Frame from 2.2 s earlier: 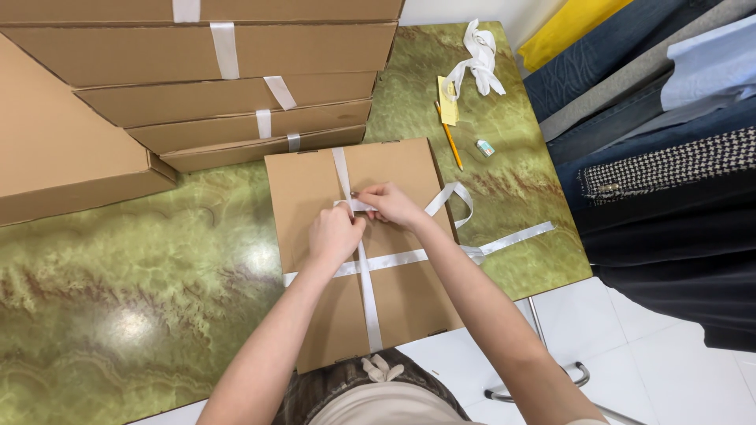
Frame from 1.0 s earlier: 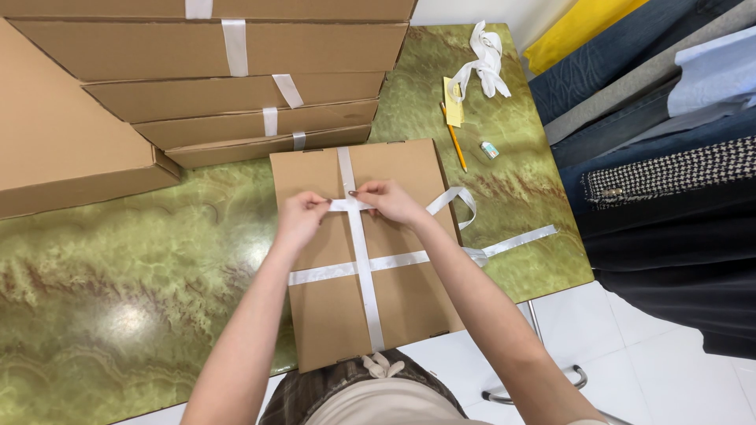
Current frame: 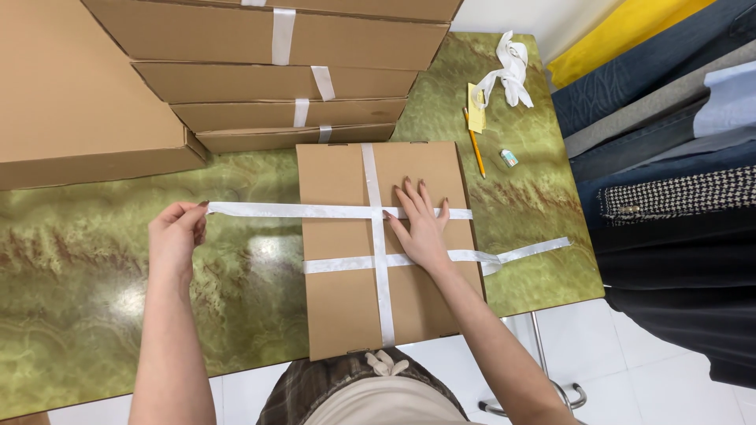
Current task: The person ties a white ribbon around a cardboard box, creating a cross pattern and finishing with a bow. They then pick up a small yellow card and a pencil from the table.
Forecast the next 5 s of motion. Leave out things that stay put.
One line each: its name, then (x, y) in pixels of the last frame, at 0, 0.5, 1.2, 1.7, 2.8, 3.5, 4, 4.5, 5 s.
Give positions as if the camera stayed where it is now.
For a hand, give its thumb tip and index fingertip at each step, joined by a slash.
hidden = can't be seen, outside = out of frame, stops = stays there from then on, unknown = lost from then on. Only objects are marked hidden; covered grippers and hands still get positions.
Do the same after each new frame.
white satin ribbon: (378, 230) (397, 240) (403, 238) (399, 239) (397, 246) (394, 240) (409, 221) (417, 219) (415, 218)
left hand: (204, 207)/(204, 210) (314, 176)/(319, 174) (434, 215)/(431, 225) (421, 204)/(419, 218) (423, 198)/(431, 206) (423, 209)/(421, 220) (422, 200)/(424, 210) (422, 198)/(427, 201) (415, 243)/(417, 232)
right hand: (386, 214)/(394, 191) (327, 210)/(330, 187) (501, 178)/(462, 186) (524, 243)/(515, 255) (567, 185)/(564, 184) (415, 145)/(426, 154) (421, 214)/(418, 215) (429, 201)/(425, 212) (436, 198)/(436, 215)

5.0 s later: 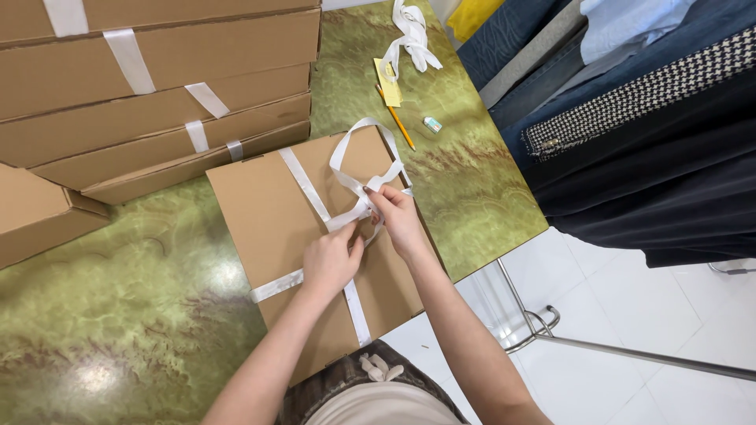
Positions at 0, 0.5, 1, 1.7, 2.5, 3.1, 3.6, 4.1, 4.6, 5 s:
white satin ribbon: (351, 215) (353, 210) (350, 206) (344, 232) (334, 233) (333, 238) (329, 254) (328, 236) (334, 229) (334, 221)
left hand: (359, 239)/(359, 227) (352, 226)/(347, 193) (356, 221)/(350, 226) (333, 277)/(327, 286) (206, 361)/(198, 394) (186, 345)/(170, 391) (222, 286)/(226, 300) (225, 236)/(211, 231) (343, 220)/(338, 223) (341, 209)/(342, 232)
right hand: (365, 190)/(370, 206) (366, 203)/(371, 214) (367, 204)/(370, 214) (373, 191)/(374, 209) (384, 171)/(383, 190) (369, 144)/(376, 161) (294, 256)/(271, 219) (304, 222)/(310, 228) (326, 202)/(332, 215) (361, 177)/(350, 179)

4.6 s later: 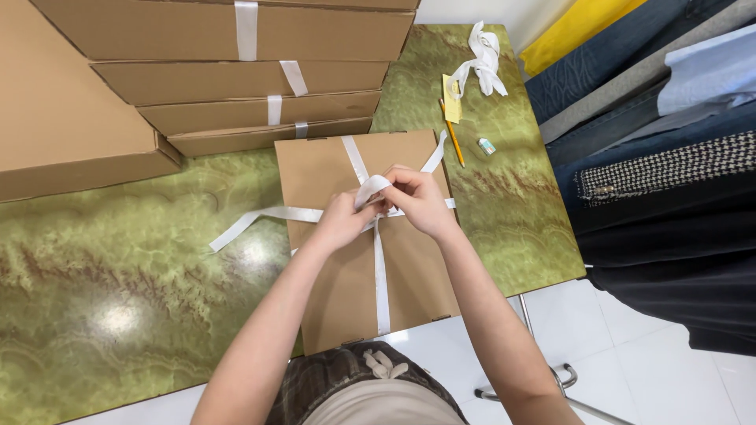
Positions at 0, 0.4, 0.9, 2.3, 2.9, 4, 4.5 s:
left hand: (386, 210)/(380, 212) (386, 200)/(381, 222) (380, 180)/(379, 212) (386, 192)/(406, 210) (374, 191)/(396, 203) (391, 176)/(400, 197) (367, 204)/(365, 206)
right hand: (377, 187)/(380, 200) (413, 173)/(402, 172) (403, 206)/(400, 189) (381, 174)/(390, 178) (382, 196)/(383, 202) (381, 198)/(385, 210) (385, 205)/(376, 182)

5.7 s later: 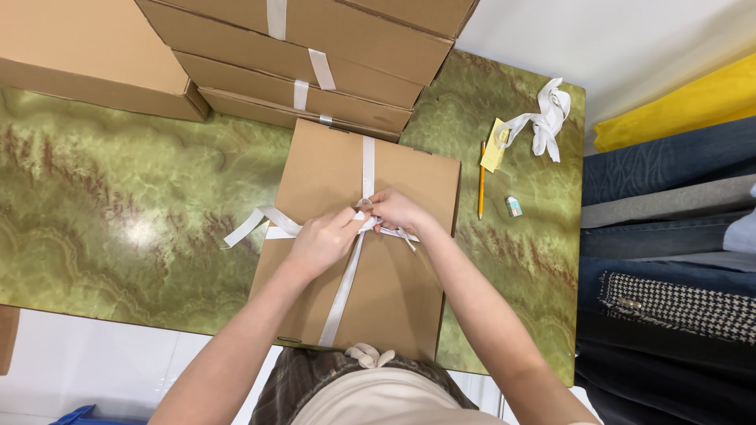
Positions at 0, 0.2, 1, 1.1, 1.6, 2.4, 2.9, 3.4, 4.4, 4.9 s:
left hand: (354, 223)/(354, 229) (356, 229)/(355, 234) (367, 222)/(361, 237) (365, 217)/(360, 233) (360, 216)/(355, 229) (318, 234)/(322, 252) (318, 241)/(322, 260) (316, 241)/(319, 257) (237, 294)/(198, 295) (240, 293)/(216, 299)
right hand: (359, 208)/(359, 218) (357, 210)/(360, 218) (371, 179)/(372, 171) (383, 199)/(380, 191) (368, 236)/(368, 232) (435, 212)/(433, 216) (460, 200)/(459, 203) (463, 190)/(462, 194) (438, 160)/(446, 144) (445, 185)/(449, 184)

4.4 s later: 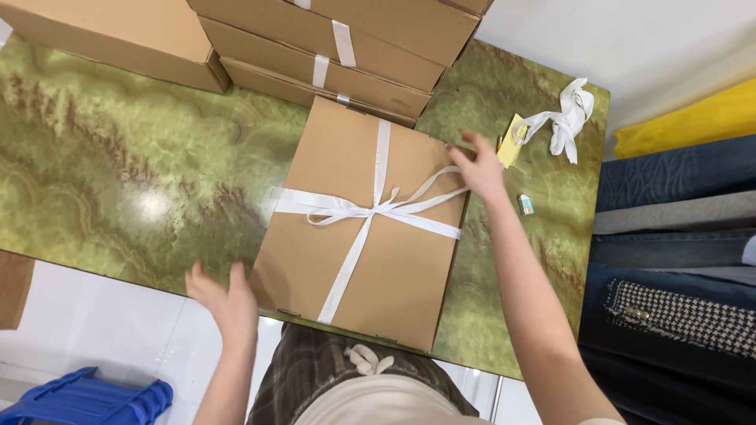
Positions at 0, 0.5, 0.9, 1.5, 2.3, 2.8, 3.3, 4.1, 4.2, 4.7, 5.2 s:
flat brown cardboard box: (365, 223) (358, 232) (342, 244) (342, 211) (338, 203) stops
white satin ribbon: (374, 211) (370, 219) (365, 233) (367, 203) (361, 210) stops
left hand: (240, 261)/(202, 259) (243, 261)/(220, 267) (230, 222)/(204, 219) (287, 133)/(273, 116) (398, 164)/(396, 134) stops
right hand: (452, 149)/(461, 134) (457, 175)/(461, 175) (459, 224)/(466, 228) (430, 278)/(434, 285) (506, 160)/(516, 146) (512, 156)/(518, 146) (514, 154)/(517, 147) (507, 154)/(515, 147) (507, 154)/(515, 147) (514, 149)/(513, 146) (516, 149)/(514, 146)

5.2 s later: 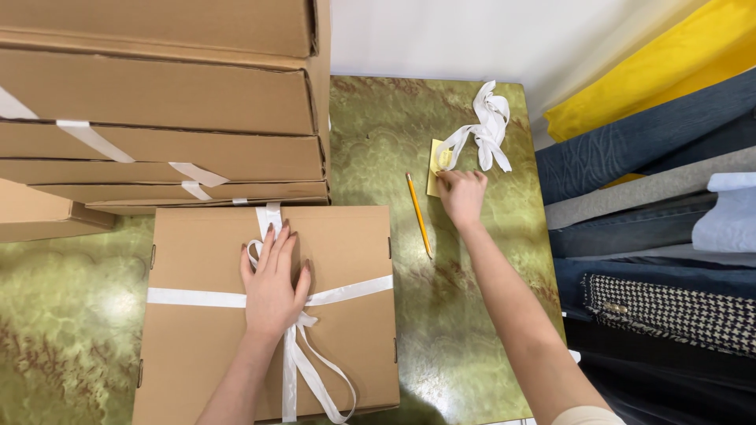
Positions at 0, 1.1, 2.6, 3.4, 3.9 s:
small yellow card: (439, 166) (345, 263) (344, 252) stops
white eraser with green sleeve: (470, 243) (470, 243) hidden (363, 247) (344, 261)
left hand: (306, 264)/(295, 235) (295, 272)/(284, 245) (321, 284)/(325, 254) (333, 281)/(343, 237) (332, 280)/(344, 235)
right hand: (440, 180)/(438, 178) (377, 279)/(367, 271) (460, 233)/(468, 237) (354, 258)/(356, 241) (340, 265)/(337, 254)

